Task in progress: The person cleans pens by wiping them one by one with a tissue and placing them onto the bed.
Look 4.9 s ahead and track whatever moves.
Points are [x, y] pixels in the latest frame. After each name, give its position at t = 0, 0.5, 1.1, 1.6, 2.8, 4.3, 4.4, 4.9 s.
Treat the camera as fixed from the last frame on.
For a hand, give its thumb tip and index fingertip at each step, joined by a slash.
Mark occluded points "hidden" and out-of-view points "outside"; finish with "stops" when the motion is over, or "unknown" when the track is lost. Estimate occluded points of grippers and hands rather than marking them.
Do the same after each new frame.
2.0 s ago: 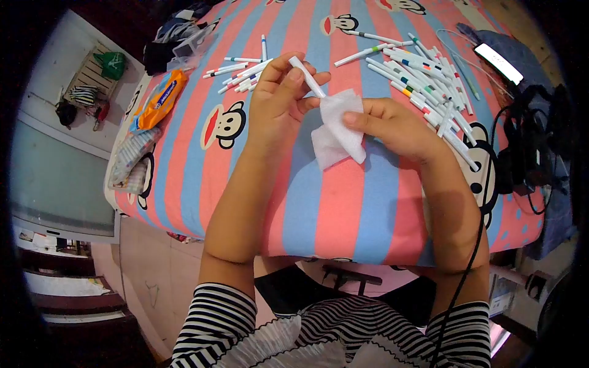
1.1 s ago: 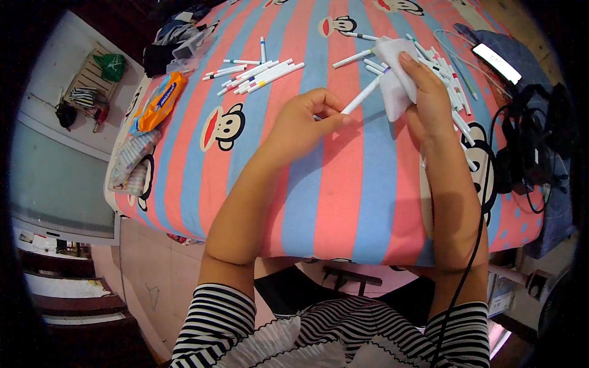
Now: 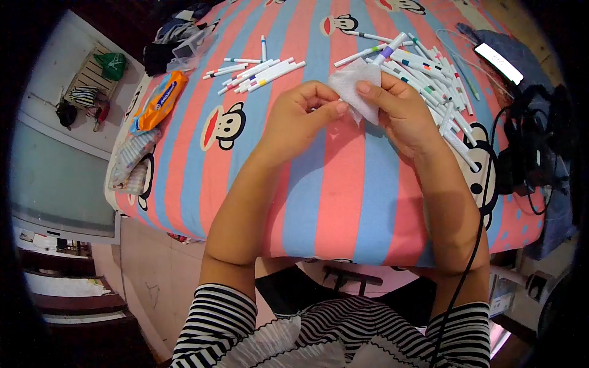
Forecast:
white tissue: [355, 88] [391, 65] [352, 92] [390, 69] [393, 61] [362, 81] [352, 92] [348, 129]
white pen with purple band: [366, 75] [373, 81] [369, 75] [371, 77] [370, 82] [366, 80] [364, 76] [345, 101]
left hand: [344, 108]/[341, 103] [345, 112]/[343, 107] [334, 96]/[343, 113] [336, 95]/[344, 111] [343, 106]/[343, 124] [345, 102]/[345, 115] [344, 102]/[343, 112] [329, 87]/[325, 66]
right hand: [363, 82]/[350, 79] [407, 53]/[393, 52] [359, 87]/[348, 87] [407, 53]/[389, 51] [408, 53]/[397, 48] [367, 77]/[359, 86] [358, 85]/[349, 94] [347, 113]/[336, 121]

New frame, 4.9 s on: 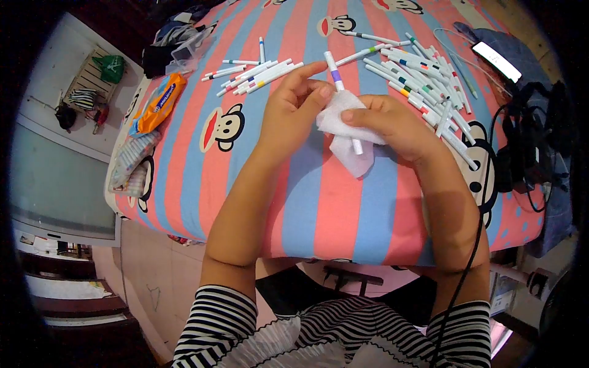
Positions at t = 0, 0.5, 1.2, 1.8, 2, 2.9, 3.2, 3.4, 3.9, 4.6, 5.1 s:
white tissue: [346, 129] [362, 105] [383, 77] [355, 98] [378, 79] [388, 77] [387, 71] [366, 82] [374, 81] stops
white pen with purple band: [343, 101] [329, 87] [356, 82] [355, 87] [357, 92] [355, 88] [359, 86] [354, 92] [356, 93] [363, 81] [364, 83]
left hand: [327, 88]/[323, 67] [304, 74]/[305, 70] [332, 94]/[336, 108] [346, 112]/[342, 113] [349, 115]/[346, 116] [339, 103]/[332, 104] [340, 101]/[338, 111] [339, 101]/[342, 121] [338, 98]/[345, 122] [339, 102]/[338, 107] [336, 96]/[343, 115]
right hand: [345, 114]/[334, 122] [360, 94]/[353, 103] [389, 64]/[378, 68] [360, 83]/[349, 88] [385, 62]/[372, 70] [404, 55]/[385, 51] [403, 55]/[386, 51] [375, 70]/[358, 72] [381, 64]/[369, 66] [384, 62]/[373, 67] [384, 63]/[374, 69]

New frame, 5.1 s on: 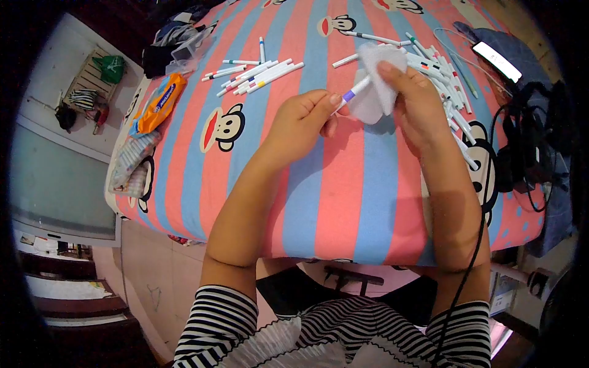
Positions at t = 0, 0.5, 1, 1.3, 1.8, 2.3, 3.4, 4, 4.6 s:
white tissue: [378, 79] [391, 69] [355, 101] [365, 92] [389, 73] [353, 105] [394, 72] [388, 75] [431, 63]
white pen with purple band: [364, 83] [367, 84] [366, 83] [365, 83] [366, 82] [366, 83] [363, 79] [353, 76] [406, 55]
left hand: [337, 96]/[344, 115] [346, 107]/[343, 103] [337, 103]/[343, 113] [336, 98]/[347, 117] [346, 106]/[346, 104] [334, 98]/[340, 116] [327, 90]/[335, 103] [314, 83]/[322, 95] [242, 90]/[236, 82]
right hand: [385, 63]/[375, 68] [402, 53]/[391, 56] [356, 88]/[350, 90] [366, 78]/[359, 79] [397, 55]/[386, 61] [353, 95]/[350, 93] [410, 50]/[396, 50] [398, 57]/[387, 58] [446, 54]/[440, 54]

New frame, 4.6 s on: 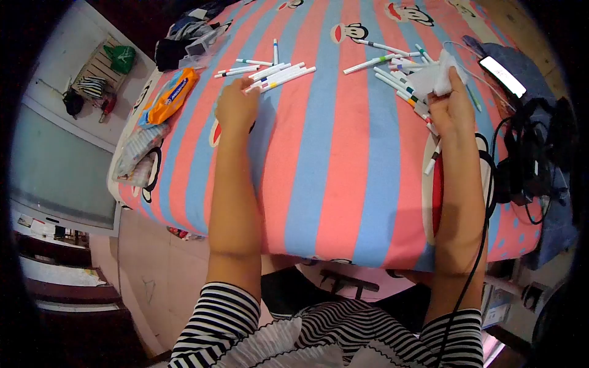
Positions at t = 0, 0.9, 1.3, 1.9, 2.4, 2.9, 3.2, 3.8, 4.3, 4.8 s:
white tissue: [438, 75] [382, 79] [365, 82] [395, 64] [399, 62] [370, 80] [371, 76] [405, 62] [376, 76] [404, 60]
white pen with yellow band: [288, 78] [337, 65] [372, 87] [378, 92] [377, 93] [375, 93] [378, 87] [382, 85] [383, 85] [379, 83]
left hand: [255, 89]/[249, 81] [318, 86]/[317, 89] [357, 112]/[359, 114] [354, 108]/[352, 109] [354, 112]/[349, 108] [355, 109]/[349, 102] [350, 103]/[356, 114] [350, 104]/[347, 105] [353, 109]/[354, 109] [346, 100]/[346, 102]
right hand: [452, 67]/[447, 67] [401, 79]/[390, 71] [375, 86]/[364, 80] [404, 68]/[393, 73] [408, 66]/[398, 70] [367, 92]/[360, 97] [372, 86]/[363, 91] [414, 66]/[404, 71] [377, 83]/[370, 88] [411, 64]/[400, 70]

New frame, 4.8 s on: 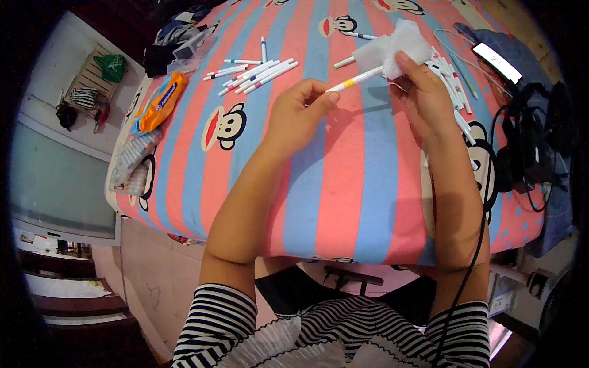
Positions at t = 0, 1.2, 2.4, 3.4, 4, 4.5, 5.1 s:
white tissue: [396, 50] [365, 64] [380, 58] [378, 62] [364, 73] [373, 70] [386, 62]
white pen with yellow band: [370, 75] [298, 81] [353, 99] [342, 93] [336, 88] [351, 96] [344, 91]
left hand: [337, 94]/[337, 97] [289, 67]/[308, 70] [345, 105]/[354, 116] [343, 99]/[347, 92] [330, 84]/[342, 98] [347, 98]/[346, 105] [334, 87]/[346, 105]
right hand: [403, 54]/[392, 60] [382, 71]/[365, 71] [391, 61]/[376, 64] [393, 68]/[369, 64] [371, 81]/[357, 81] [372, 70]/[361, 76] [397, 58]/[379, 56]

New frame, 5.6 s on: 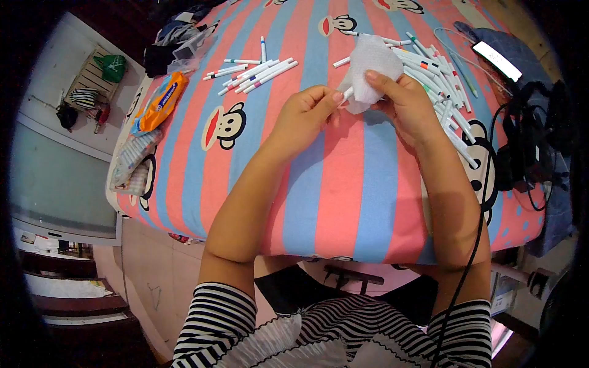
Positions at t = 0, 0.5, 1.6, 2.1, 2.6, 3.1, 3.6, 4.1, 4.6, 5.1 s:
white tissue: [371, 70] [391, 62] [359, 82] [385, 60] [394, 54] [361, 75] [394, 55] [390, 54] stops
white pen with yellow band: [359, 84] [376, 58] [363, 45] stops
white pen with pink band: [264, 74] [267, 73] [354, 87] [358, 79] [356, 76] [367, 85] [352, 76] [348, 80] [347, 79] [341, 79]
left hand: [338, 92]/[343, 104] [264, 88]/[259, 82] [334, 96]/[333, 88] [337, 91]/[330, 88] [325, 81]/[333, 92] [339, 102]/[337, 93] [326, 93]/[321, 83] [332, 91]/[335, 92] [331, 95]/[328, 85] [309, 73]/[320, 100]
right hand: [374, 70]/[367, 73] [410, 62]/[400, 60] [356, 96]/[347, 82] [390, 60]/[381, 60] [400, 54]/[390, 52] [357, 86]/[348, 79] [397, 57]/[388, 55] [395, 58]/[386, 53] stops

